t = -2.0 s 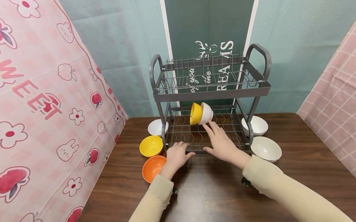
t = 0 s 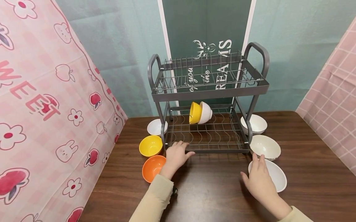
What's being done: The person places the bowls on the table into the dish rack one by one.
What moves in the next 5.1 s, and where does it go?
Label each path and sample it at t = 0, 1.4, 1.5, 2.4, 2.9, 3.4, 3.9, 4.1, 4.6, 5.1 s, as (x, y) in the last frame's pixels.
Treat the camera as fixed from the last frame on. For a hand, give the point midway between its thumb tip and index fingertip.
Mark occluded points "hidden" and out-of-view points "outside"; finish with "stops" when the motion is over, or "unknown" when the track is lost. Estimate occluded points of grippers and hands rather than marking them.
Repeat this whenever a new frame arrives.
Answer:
plain white bowl: (271, 176) (264, 173) (263, 173) (248, 168) (242, 160) (224, 153) (220, 152) (221, 152) (219, 153) (214, 151)
left hand: (195, 149) (195, 150) (195, 150) (194, 149) (198, 149) (209, 156) (211, 158) (211, 158) (209, 160) (206, 160)
right hand: (254, 165) (258, 184) (256, 183) (244, 180) (237, 174) (222, 168) (218, 170) (217, 170) (216, 171) (213, 169)

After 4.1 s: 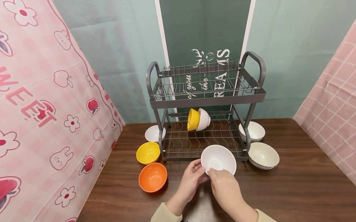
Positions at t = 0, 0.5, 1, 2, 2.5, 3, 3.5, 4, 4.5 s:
plain white bowl: (219, 160) (216, 160) (210, 159) (209, 161) (210, 161) (211, 159) (211, 153) (217, 143) (220, 135)
left hand: (209, 165) (207, 167) (204, 167) (206, 169) (207, 169) (207, 167) (202, 160) (196, 154) (198, 158)
right hand: (215, 178) (214, 178) (211, 177) (217, 168) (219, 166) (218, 164) (218, 158) (224, 147) (227, 139)

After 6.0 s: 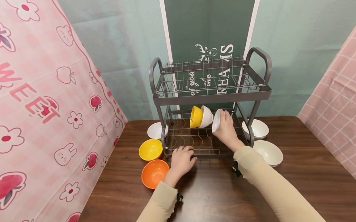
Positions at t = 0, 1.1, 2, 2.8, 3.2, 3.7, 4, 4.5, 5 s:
plain white bowl: (217, 121) (212, 117) (211, 117) (211, 117) (211, 117) (212, 115) (216, 117) stops
right hand: (223, 121) (217, 116) (215, 116) (216, 117) (215, 117) (216, 116) (217, 116) (220, 120) (232, 128)

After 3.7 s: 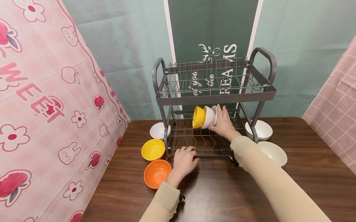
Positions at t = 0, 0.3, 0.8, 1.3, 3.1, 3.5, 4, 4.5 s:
cream patterned bowl: (274, 154) (274, 154) (274, 154) (274, 154) (274, 154) (272, 154) (273, 155) (282, 156)
right hand: (219, 116) (220, 116) (223, 121) (235, 129) (270, 168) (272, 169) (274, 171) (279, 172)

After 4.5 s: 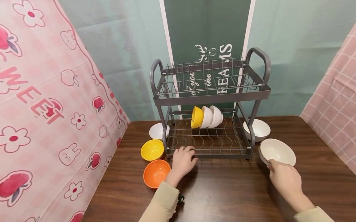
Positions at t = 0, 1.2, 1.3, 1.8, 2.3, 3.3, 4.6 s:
cream patterned bowl: (278, 153) (247, 147) (243, 148) (226, 151) (216, 151) (216, 153) (207, 143)
left hand: (200, 159) (219, 159) (220, 157) (216, 153) (209, 156) (210, 158) (195, 150)
right hand: (276, 169) (247, 164) (243, 165) (229, 169) (222, 165) (228, 158) (217, 147)

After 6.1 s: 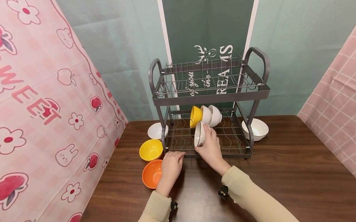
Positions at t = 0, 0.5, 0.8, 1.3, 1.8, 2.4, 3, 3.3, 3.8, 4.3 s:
orange bowl: (153, 174) (153, 174) (153, 174) (153, 174) (153, 174) (155, 172) (155, 174) (158, 171) (179, 160) (196, 162)
left hand: (187, 156) (187, 156) (187, 156) (188, 157) (180, 162) (171, 180) (169, 186) (173, 183) (194, 177) (207, 183)
right hand: (204, 137) (199, 138) (198, 138) (199, 138) (205, 144) (212, 156) (212, 160) (211, 160) (201, 160) (206, 162)

